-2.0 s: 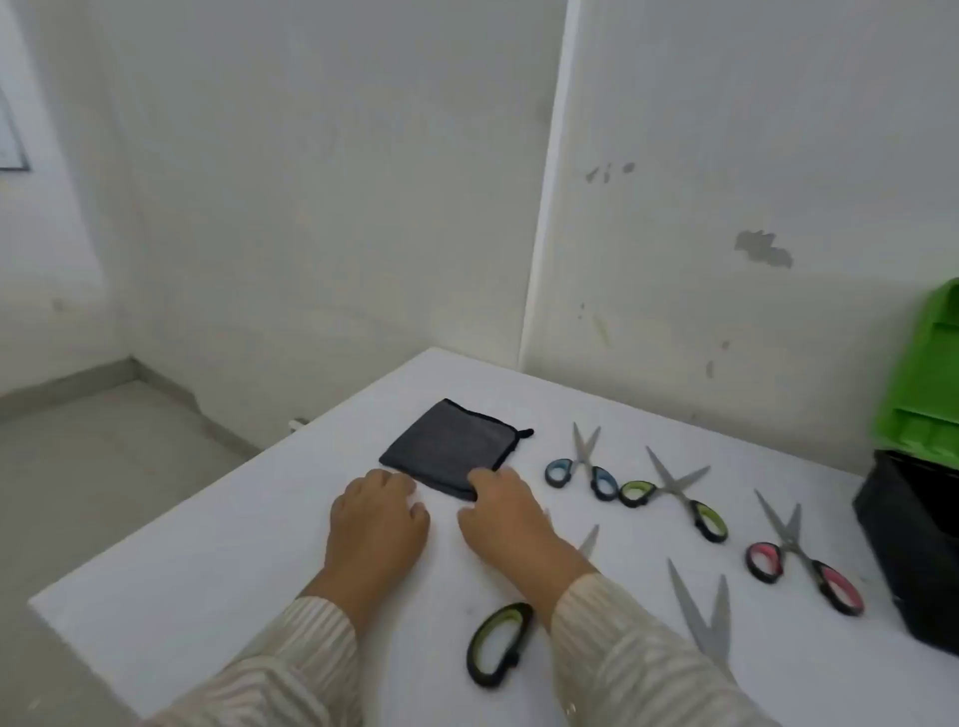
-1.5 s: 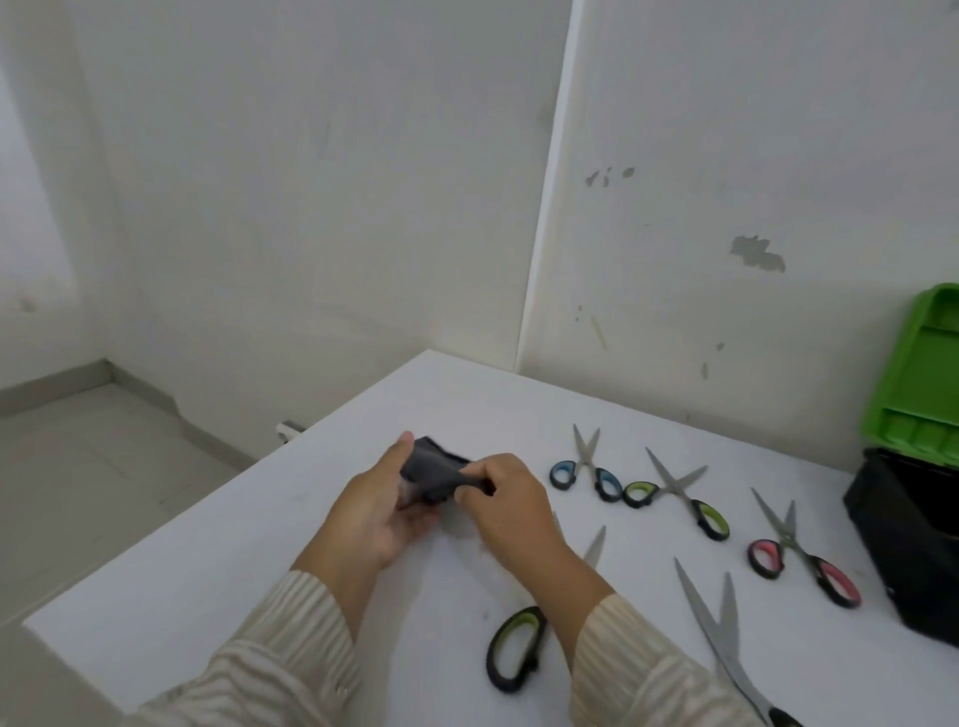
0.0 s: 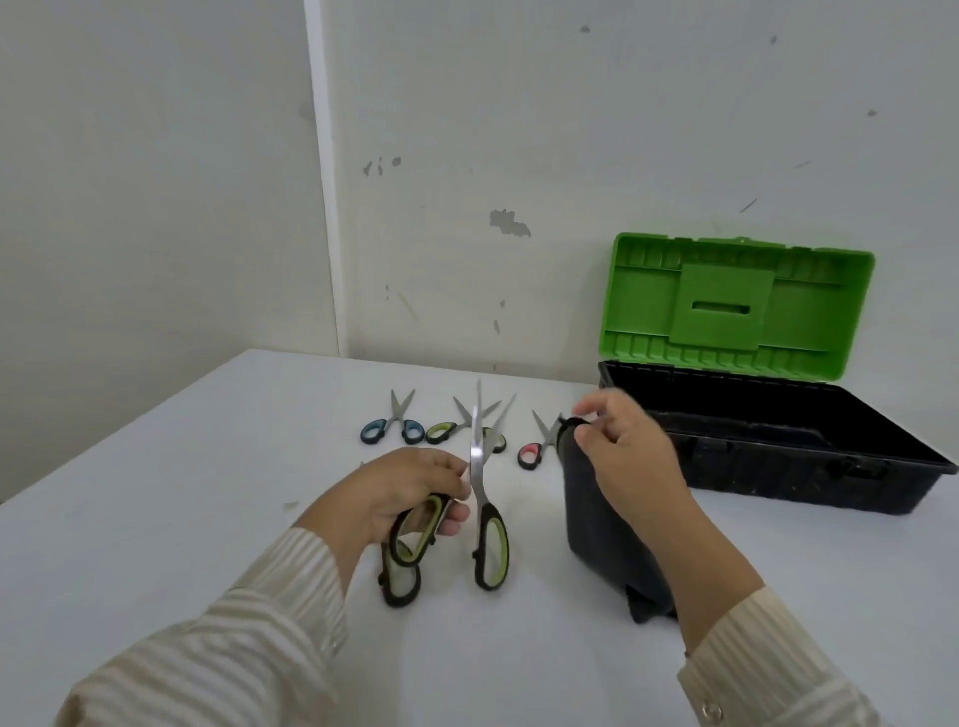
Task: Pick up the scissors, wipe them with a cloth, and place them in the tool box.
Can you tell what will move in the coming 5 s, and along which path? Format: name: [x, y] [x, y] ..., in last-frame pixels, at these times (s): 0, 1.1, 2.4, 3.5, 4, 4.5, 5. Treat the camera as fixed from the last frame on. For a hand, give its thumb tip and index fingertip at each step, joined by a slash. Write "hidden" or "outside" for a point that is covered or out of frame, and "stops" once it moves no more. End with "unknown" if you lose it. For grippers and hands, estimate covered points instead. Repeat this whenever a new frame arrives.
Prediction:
dark grey cloth: [602, 532] [635, 530] [645, 543] [643, 541] [588, 576] [576, 558] [576, 570]
large black and green scissors: [477, 457] [499, 489] [511, 503] [507, 506] [491, 479] [530, 441] [486, 455]
left hand: [466, 493]/[471, 487] [497, 489]/[496, 512] [509, 503]/[502, 525] [508, 504]/[500, 527] [491, 479]/[492, 502] [417, 401]/[474, 439] [481, 457]/[485, 464]
right hand: [581, 426]/[567, 417] [502, 467]/[490, 444] [515, 469]/[512, 466] [512, 479]/[508, 476] [513, 503]/[512, 502] [546, 463]/[542, 478] [501, 478]/[496, 489]

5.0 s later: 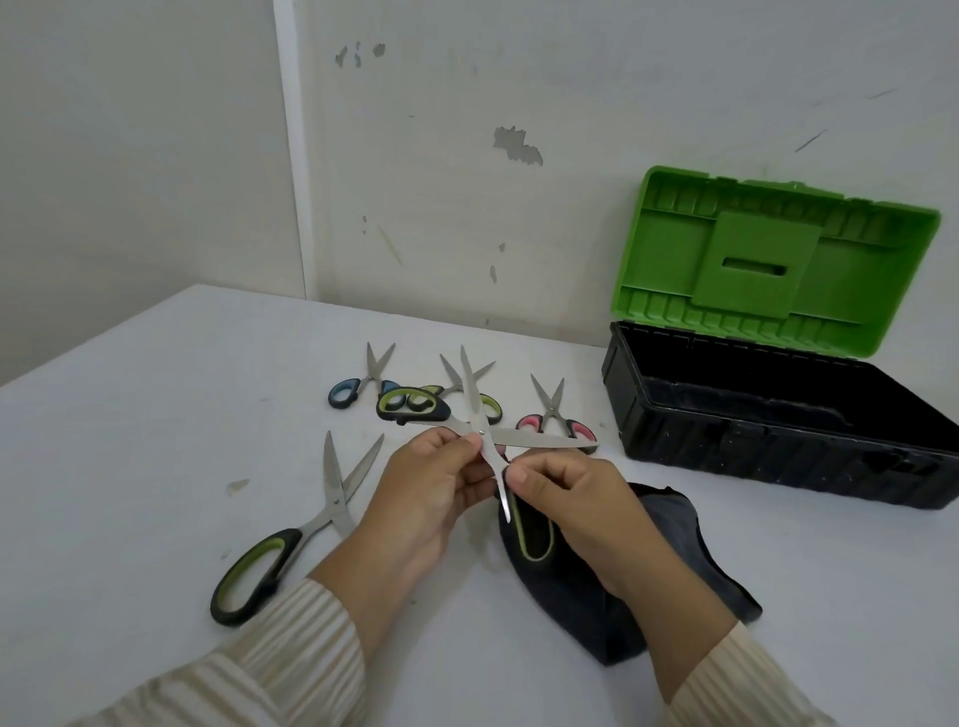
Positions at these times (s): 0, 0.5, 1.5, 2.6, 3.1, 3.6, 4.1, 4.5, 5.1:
dark grey cloth: [599, 592] [599, 544] [613, 590] [623, 531] [616, 586] [604, 582] [612, 571] [674, 547] [676, 550]
large black and green scissors: [484, 435] [505, 464] [519, 473] [530, 474] [503, 450] [488, 444] [490, 466] [500, 479] [501, 481]
left hand: [478, 438]/[484, 448] [496, 483]/[514, 464] [504, 489]/[524, 468] [516, 489]/[552, 459] [465, 489]/[512, 453] [490, 458]/[477, 459] [494, 475]/[495, 499] [506, 486]/[503, 511] [508, 486]/[506, 512]
right hand: [506, 469]/[498, 482] [574, 437]/[567, 419] [539, 448]/[529, 432] [646, 403]/[637, 384] [551, 473]/[541, 472] [555, 485]/[538, 460] [595, 431]/[576, 394] [516, 456]/[502, 449] [521, 462]/[508, 455]

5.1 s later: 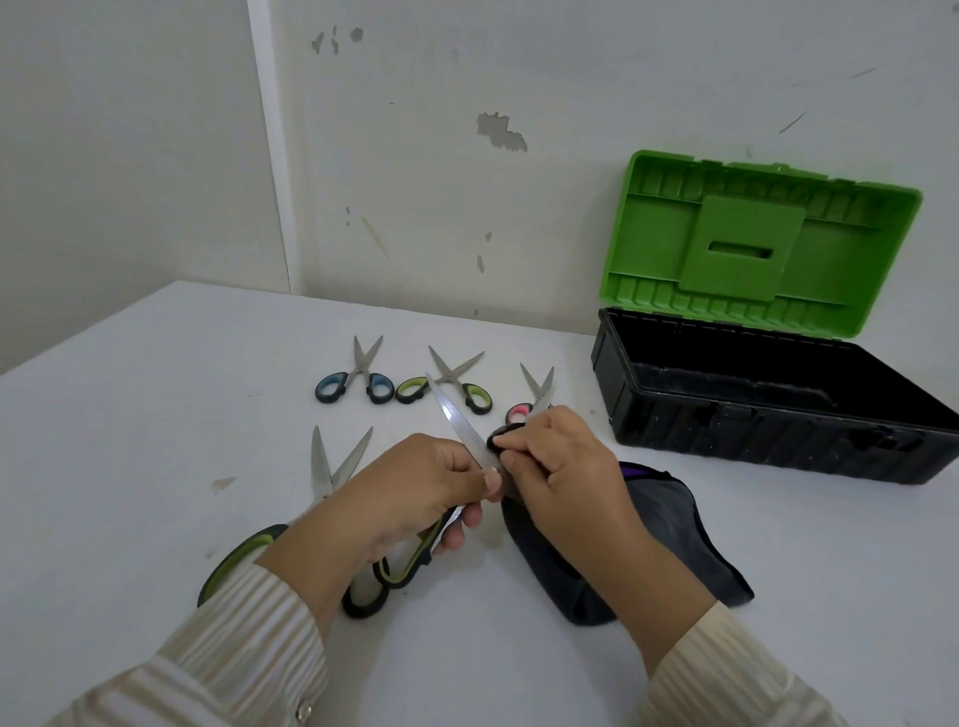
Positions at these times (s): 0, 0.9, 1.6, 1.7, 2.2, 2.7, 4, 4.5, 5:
dark grey cloth: [667, 532] [617, 570] [662, 529] [657, 524] [599, 516] [582, 561] [588, 542] [584, 545] [626, 542]
large black and green scissors: [491, 469] [493, 461] [484, 421] [467, 423] [457, 443] [506, 462] [509, 467] [427, 389] [489, 411]
left hand: [498, 474]/[497, 500] [491, 464]/[491, 490] [482, 424]/[497, 434] [466, 422]/[466, 435] [454, 432]/[466, 439] [501, 468]/[499, 472] [505, 470]/[523, 455] [430, 395]/[433, 397] [421, 375]/[439, 394]
right hand: [511, 450]/[498, 444] [543, 457]/[530, 446] [507, 449]/[495, 434] [502, 458]/[483, 438] [613, 412]/[620, 395] [533, 437]/[522, 427] [556, 422]/[542, 416] [557, 435]/[552, 446] [505, 460]/[496, 458]

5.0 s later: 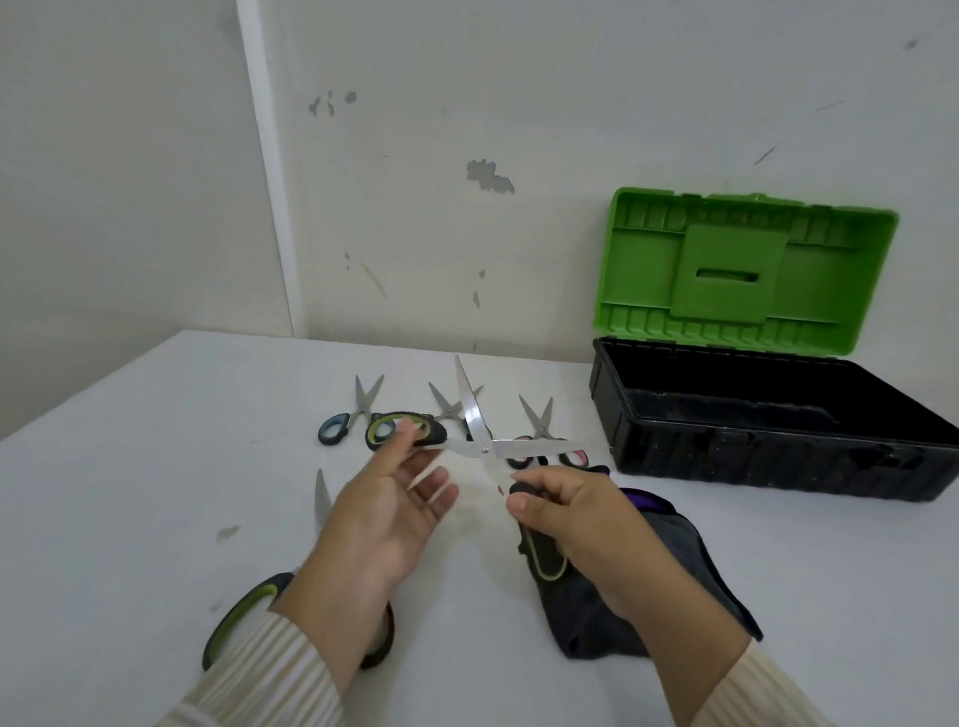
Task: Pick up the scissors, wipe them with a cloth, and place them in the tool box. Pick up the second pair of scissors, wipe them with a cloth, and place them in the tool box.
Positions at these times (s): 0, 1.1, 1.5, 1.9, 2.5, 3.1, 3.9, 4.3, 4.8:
dark grey cloth: [629, 577] [598, 612] [646, 578] [652, 578] [652, 578] [653, 545] [656, 556] [639, 565] [598, 598]
large black and green scissors: [487, 448] [564, 514] [695, 452] [699, 378] [676, 403] [656, 407] stops
large black and green scissors: [319, 537] [319, 537] [319, 537] [319, 537] [319, 537] [339, 535] [333, 548] [417, 465] [469, 487]
left hand: [419, 417]/[438, 434] [517, 489]/[536, 511] [609, 488]/[588, 456] [626, 498]/[598, 459] [629, 500]/[599, 467] [338, 545]/[313, 523] [322, 582]/[301, 577] [415, 505]/[425, 492] [466, 490]/[464, 523]
right hand: [505, 498]/[496, 497] [581, 488]/[556, 480] [709, 467]/[691, 466] [715, 381]/[724, 392] [678, 375]/[683, 393] [537, 537]/[539, 524] [564, 495]/[534, 479] [456, 534]/[478, 572] [548, 492]/[538, 512]

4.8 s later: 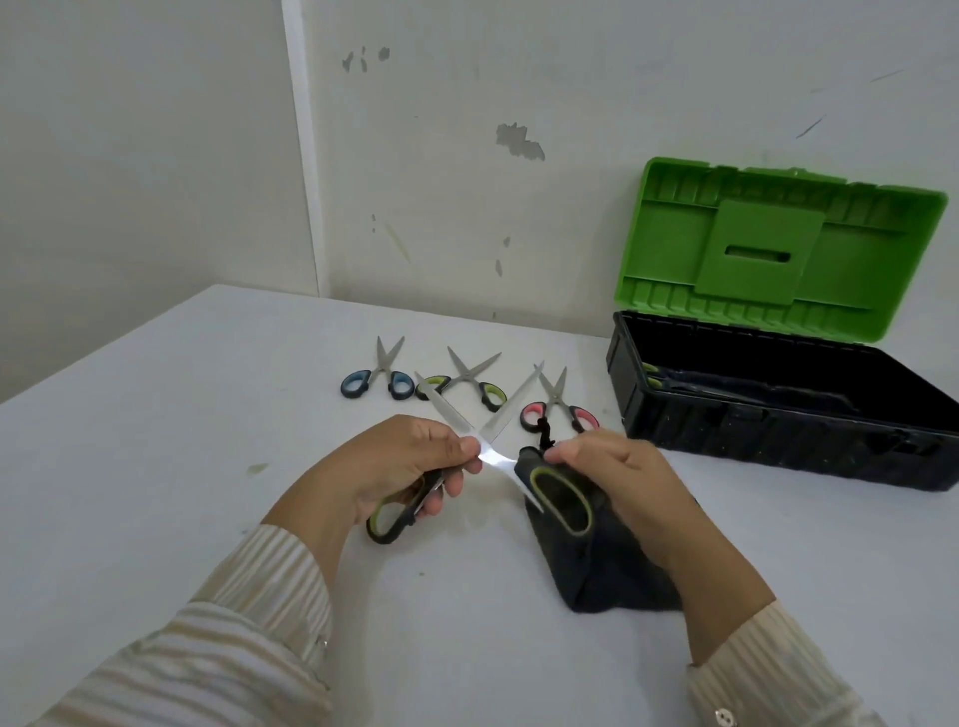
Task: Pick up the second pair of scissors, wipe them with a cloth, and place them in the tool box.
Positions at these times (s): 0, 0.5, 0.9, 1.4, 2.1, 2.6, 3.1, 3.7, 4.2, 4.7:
dark grey cloth: [599, 555] [671, 522] [670, 526] [607, 497] [603, 503] [604, 554] [595, 533] [671, 528] [613, 494] [591, 501]
large black and green scissors: [482, 441] [503, 468] [502, 469] [517, 477] [507, 471] [522, 411] [461, 421] [507, 479] [510, 471] [508, 463]
left hand: [479, 444]/[476, 474] [501, 474]/[493, 501] [507, 471]/[496, 499] [509, 478]/[494, 507] [501, 469]/[490, 500] [414, 362]/[459, 398] [469, 428]/[480, 443] [507, 492]/[510, 502] [499, 481]/[509, 499] [497, 459]/[497, 484]
right hand: [558, 450]/[547, 468] [523, 444]/[515, 439] [522, 451]/[513, 441] [621, 400]/[614, 391] [605, 414]/[601, 406] [545, 435]/[540, 476] [576, 460]/[565, 447] [521, 455]/[510, 456] [645, 399]/[636, 392] [598, 410]/[586, 408]

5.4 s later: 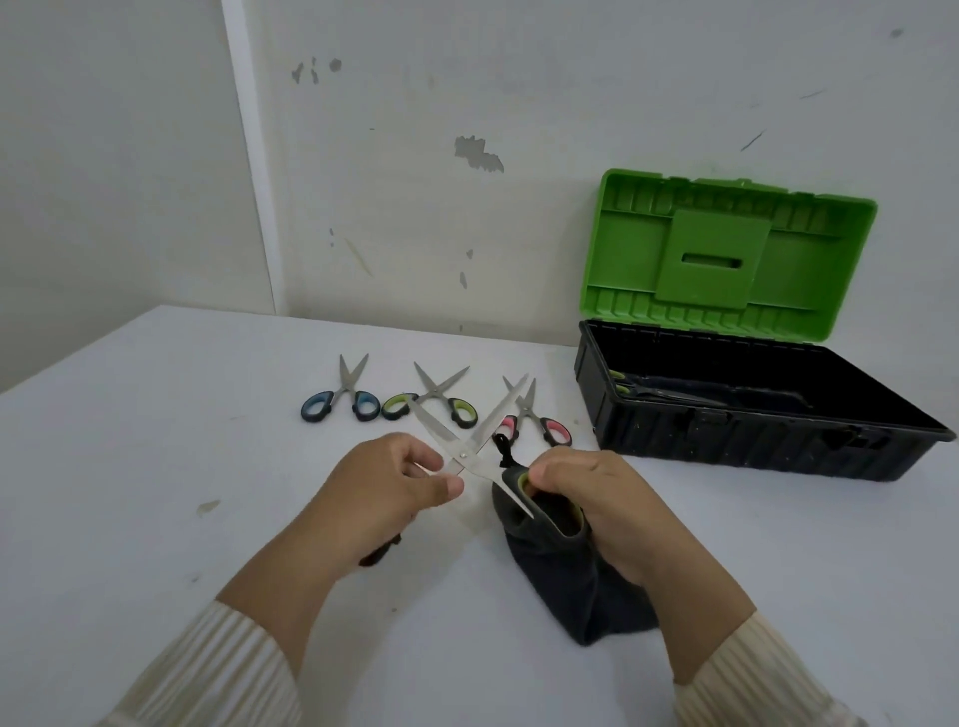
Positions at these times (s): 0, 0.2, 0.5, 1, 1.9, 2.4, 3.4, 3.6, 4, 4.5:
dark grey cloth: [569, 570] [572, 577] [570, 512] [650, 544] [579, 585] [623, 546] [650, 536] [650, 539] [589, 505] [649, 541]
large black and green scissors: [463, 456] [460, 466] [481, 492] [485, 491] [470, 466] [477, 441] [491, 484] [497, 471] [503, 478] [491, 483]
left hand: [462, 471]/[442, 463] [464, 478]/[467, 495] [484, 503]/[479, 527] [491, 501]/[473, 529] [462, 473]/[468, 498] [485, 461]/[505, 466] [484, 509]/[512, 498] [477, 505]/[502, 478] [476, 509]/[513, 497] [476, 505]/[514, 496]
right hand: [519, 468]/[518, 497] [523, 479]/[528, 504] [570, 440]/[545, 411] [504, 468]/[486, 463] [501, 493]/[501, 506] [499, 464]/[500, 493] [501, 466]/[482, 458] [517, 451]/[500, 442] [610, 412]/[601, 394] [490, 465]/[476, 462]

